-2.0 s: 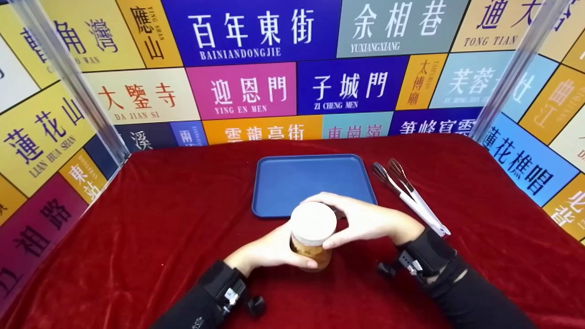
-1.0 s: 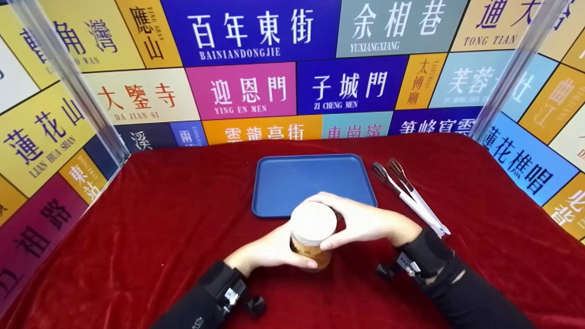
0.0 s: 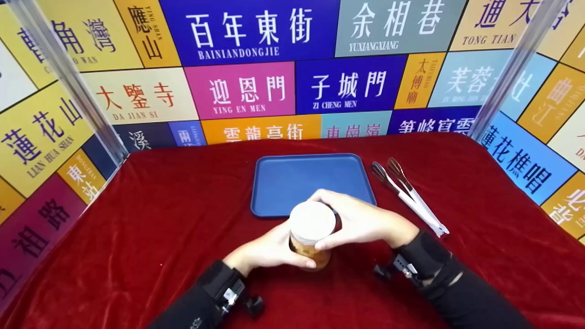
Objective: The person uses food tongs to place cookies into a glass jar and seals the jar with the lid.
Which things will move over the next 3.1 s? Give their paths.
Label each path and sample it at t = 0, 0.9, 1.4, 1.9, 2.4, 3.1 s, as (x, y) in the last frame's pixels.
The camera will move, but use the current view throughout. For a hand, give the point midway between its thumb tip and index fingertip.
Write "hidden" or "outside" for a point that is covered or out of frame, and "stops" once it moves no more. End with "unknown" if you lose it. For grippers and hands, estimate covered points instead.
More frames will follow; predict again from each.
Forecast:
clear jar of cookies: (311, 250) (310, 249) (311, 250) (312, 249) (301, 226) (231, 171)
white round jar lid: (312, 221) (312, 221) (312, 221) (313, 220) (299, 196) (225, 148)
left hand: (325, 237) (326, 238) (325, 237) (324, 235) (313, 208) (239, 160)
right hand: (316, 224) (317, 224) (326, 189) (340, 175) unknown

